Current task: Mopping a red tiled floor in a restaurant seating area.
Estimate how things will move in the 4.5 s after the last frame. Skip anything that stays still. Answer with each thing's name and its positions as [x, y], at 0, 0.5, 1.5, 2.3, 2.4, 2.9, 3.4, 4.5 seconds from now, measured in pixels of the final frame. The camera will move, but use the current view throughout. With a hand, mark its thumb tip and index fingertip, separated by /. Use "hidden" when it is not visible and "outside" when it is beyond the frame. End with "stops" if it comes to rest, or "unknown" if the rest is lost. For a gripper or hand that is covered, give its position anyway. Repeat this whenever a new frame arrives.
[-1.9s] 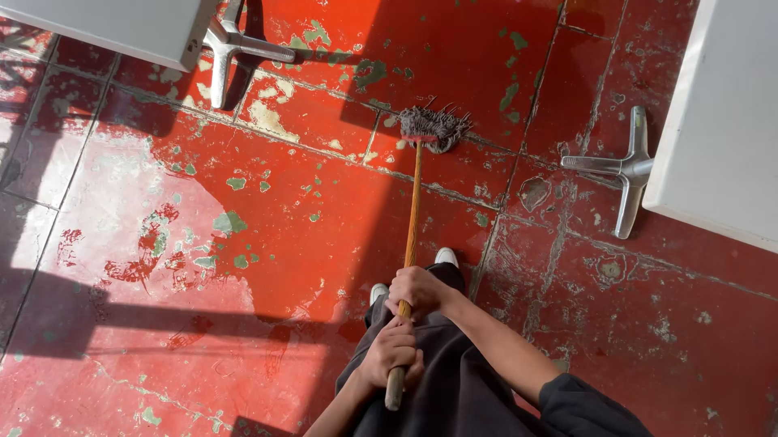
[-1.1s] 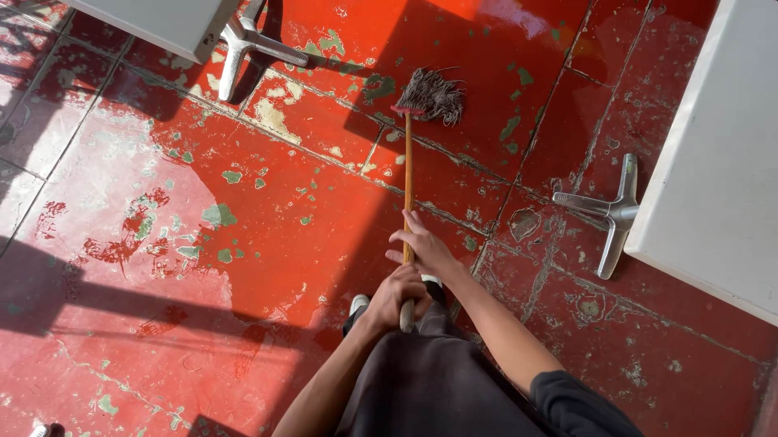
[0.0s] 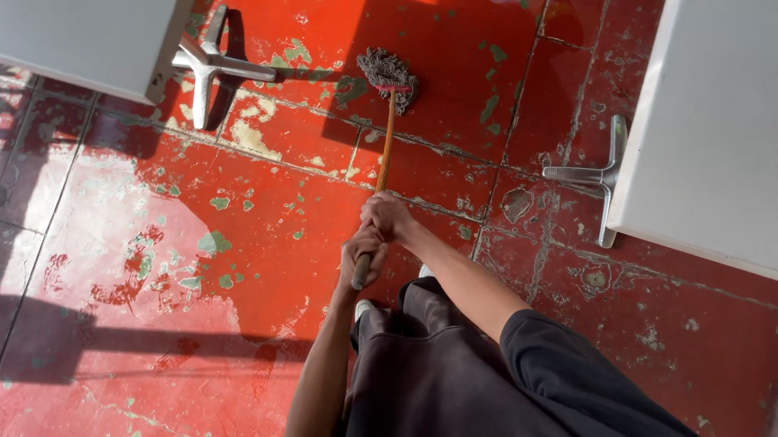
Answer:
string mop with wooden handle: [385, 160] [520, 172] [446, 251] [516, 326] [546, 317] [583, 333] [508, 420] [527, 410]
left hand: [384, 246]/[377, 253] [476, 229]/[464, 231] [383, 317]/[372, 327] [446, 405]/[431, 404] [475, 393]/[462, 396] [525, 420]/[517, 424] outside outside
right hand: [366, 222]/[376, 226] [458, 205]/[465, 218] [383, 280]/[401, 284] [445, 340]/[452, 349] [474, 334]/[480, 344] [505, 344]/[514, 354] [429, 433]/outside [453, 425]/[463, 422]

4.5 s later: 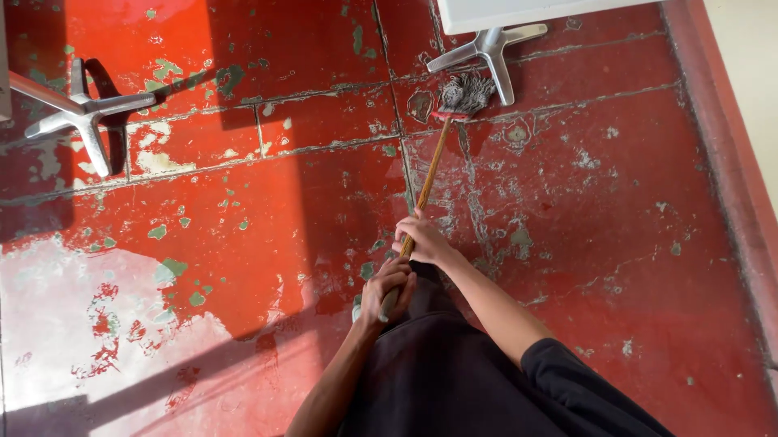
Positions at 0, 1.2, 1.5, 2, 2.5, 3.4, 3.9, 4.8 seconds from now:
string mop with wooden handle: [428, 182] [421, 133] [374, 155] [201, 266] [226, 300] [471, 236] [281, 307] [312, 370]
left hand: [412, 276]/[411, 279] [440, 211]/[432, 217] [377, 234]/[370, 241] [212, 362]/[205, 377] [246, 406]/[228, 425] [443, 313]/[435, 317] [260, 428]/outside outside
right hand: [393, 246]/[401, 241] [414, 177]/[418, 170] [365, 178]/[370, 177] [212, 297]/[220, 290] [245, 327]/[256, 323] [441, 246]/[453, 251] [272, 325]/[289, 321] [303, 399]/[312, 396]

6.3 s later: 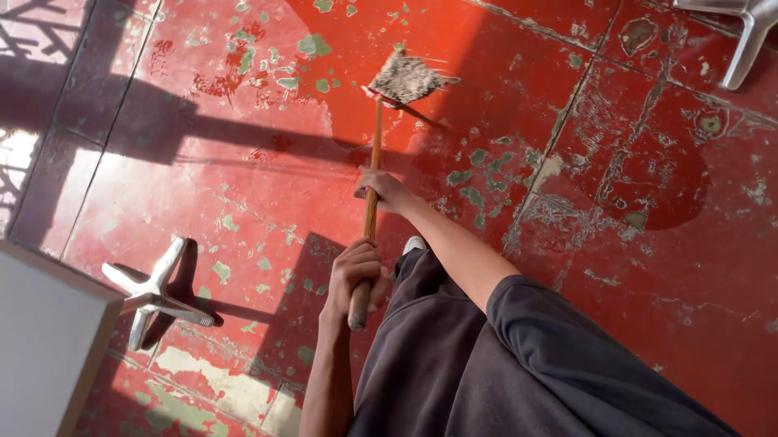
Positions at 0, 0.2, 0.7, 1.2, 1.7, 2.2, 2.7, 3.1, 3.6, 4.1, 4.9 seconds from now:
string mop with wooden handle: [376, 164] [353, 188] [427, 223] [600, 248] [685, 242] outside outside outside outside outside outside
left hand: [383, 276]/[369, 276] [382, 284]/[368, 292] [400, 338]/[377, 346] [516, 281]/[504, 288] [620, 277]/[608, 279] outside outside outside outside outside outside
right hand: [360, 195]/[360, 193] [344, 215]/[355, 211] [390, 241]/[400, 242] [529, 236]/[536, 244] [595, 261]/[623, 239] [719, 267]/[766, 247] outside outside outside outside outside

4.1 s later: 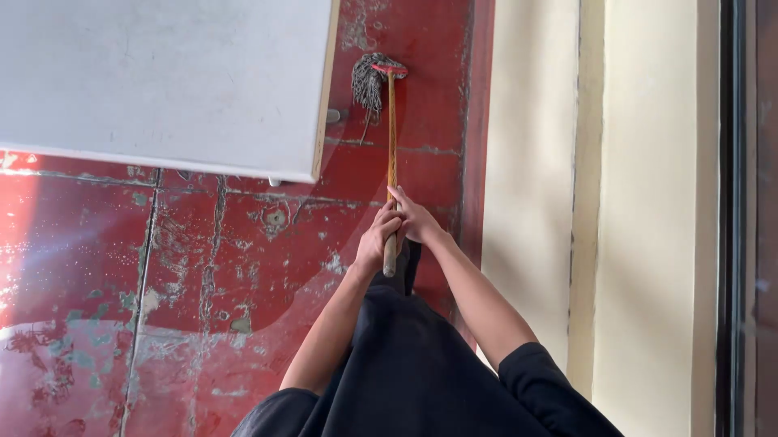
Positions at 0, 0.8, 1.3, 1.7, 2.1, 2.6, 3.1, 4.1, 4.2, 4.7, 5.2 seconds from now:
string mop with wooden handle: [393, 158] outside outside outside outside outside outside outside outside outside outside
left hand: [407, 224]/[403, 225] outside outside outside outside outside outside outside outside outside outside
right hand: [393, 216]/[390, 183] [411, 29]/outside outside outside outside outside outside outside outside outside outside

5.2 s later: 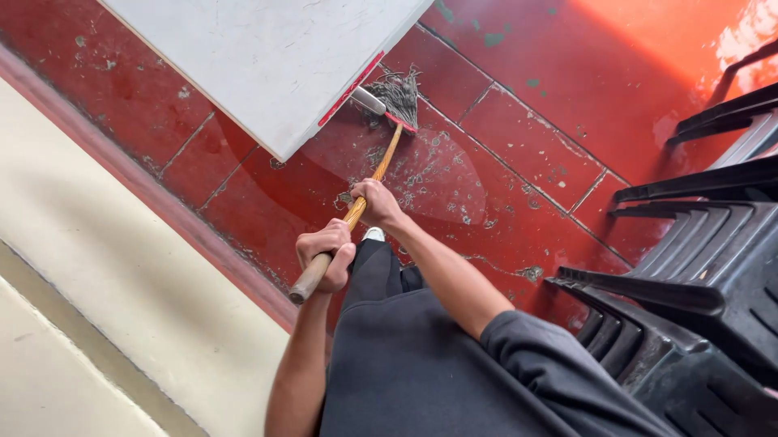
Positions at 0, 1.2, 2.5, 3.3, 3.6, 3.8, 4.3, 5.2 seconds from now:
string mop with wooden handle: [379, 174] [237, 209] [255, 342] [211, 266] [218, 349] [232, 346] [249, 290] [244, 258]
left hand: [349, 242]/[341, 252] [147, 279]/[137, 291] outside [234, 361]/[224, 367] outside outside [263, 372]/[258, 386] [176, 342]/[170, 354]
right hand: [353, 205]/[361, 203] [241, 224]/[248, 227] [271, 354]/[280, 355] [232, 331]/[231, 317] [235, 401]/[255, 383] [257, 412]/[266, 398] [265, 337]/[271, 333] [231, 279]/[251, 271]

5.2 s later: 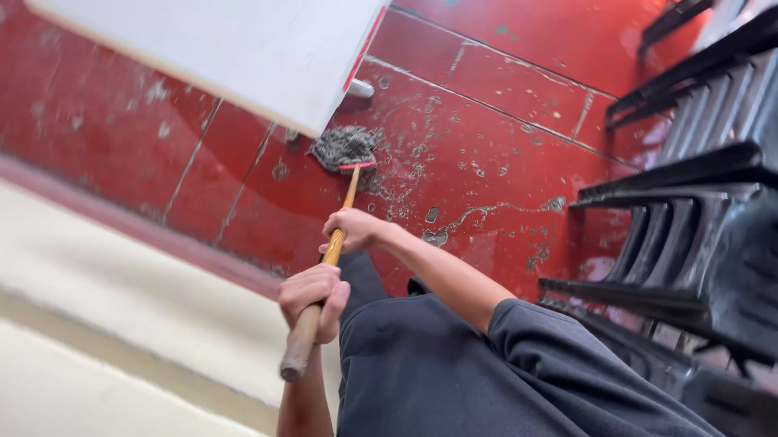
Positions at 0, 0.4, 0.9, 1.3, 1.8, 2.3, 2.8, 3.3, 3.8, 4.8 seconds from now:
string mop with wooden handle: [346, 209] [333, 171] [489, 238] [484, 248] [376, 265] [388, 314] [326, 281] [256, 233] [359, 288] [374, 276]
left hand: [339, 280]/[334, 297] [234, 198]/[218, 203] [423, 238]/[407, 218] [418, 227]/[400, 223] [280, 202]/[276, 198] [295, 296]/[288, 280] [244, 254]/[241, 240] [102, 175]/[101, 155] [269, 243]/[263, 238] [257, 253]/[250, 254]
right hand: [321, 252]/[336, 241] [286, 196]/[289, 195] [431, 221]/[432, 223] [440, 221]/[440, 233] [350, 224]/[345, 238] [371, 282]/[363, 292] [301, 236]/[308, 243] [229, 191]/[215, 201] [322, 248]/[320, 251] [279, 240]/[283, 247]

